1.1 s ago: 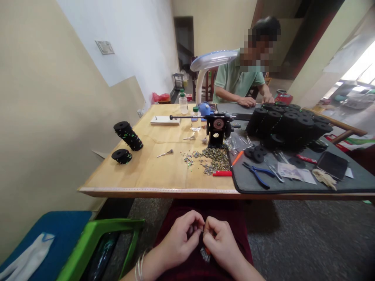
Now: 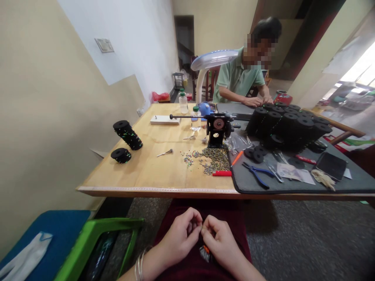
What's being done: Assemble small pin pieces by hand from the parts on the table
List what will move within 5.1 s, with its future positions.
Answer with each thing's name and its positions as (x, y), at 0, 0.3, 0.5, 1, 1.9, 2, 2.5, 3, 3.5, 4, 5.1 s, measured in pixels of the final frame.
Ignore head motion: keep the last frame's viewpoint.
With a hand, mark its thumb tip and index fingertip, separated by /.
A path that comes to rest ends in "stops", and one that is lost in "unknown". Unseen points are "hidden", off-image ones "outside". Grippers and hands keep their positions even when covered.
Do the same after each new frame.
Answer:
bunch of small metal pins with orange pieces: (205, 252) (206, 254) (208, 255) (208, 256) (209, 257) (209, 258) (208, 258) (209, 256) stops
left hand: (201, 227)/(201, 227) (201, 229)/(200, 226) (200, 229)/(200, 226) (200, 230)/(201, 227) (201, 231)/(202, 229) (201, 232)/(202, 230) (201, 233)/(202, 230) (201, 232)/(204, 227) (202, 235)/(201, 232) stops

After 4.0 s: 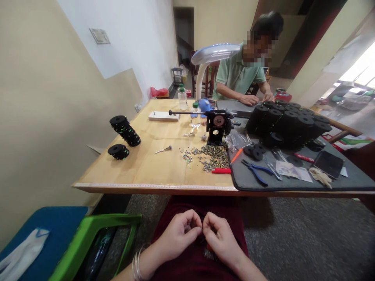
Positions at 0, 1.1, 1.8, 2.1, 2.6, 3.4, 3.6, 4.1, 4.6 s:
bunch of small metal pins with orange pieces: (209, 252) (210, 253) (208, 245) (205, 241) (207, 252) (210, 256) stops
right hand: (206, 229)/(208, 235) (204, 229)/(208, 235) (205, 222)/(205, 226) (205, 225)/(204, 223) (206, 231)/(207, 238) stops

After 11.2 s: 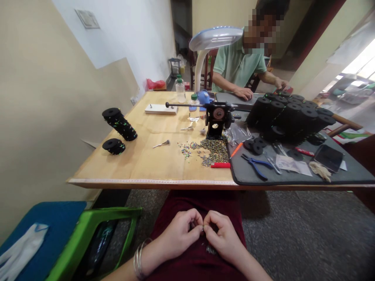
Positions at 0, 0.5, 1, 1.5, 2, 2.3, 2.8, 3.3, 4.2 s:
bunch of small metal pins with orange pieces: (210, 248) (208, 243) (205, 238) (207, 241) (210, 247) (209, 246) stops
right hand: (206, 226)/(208, 233) (207, 226)/(207, 232) (211, 234)/(205, 229) (209, 227)/(208, 231) (210, 228)/(210, 241) (208, 228)/(207, 229) (209, 230)/(207, 235) (209, 231)/(208, 237) (210, 234)/(209, 241)

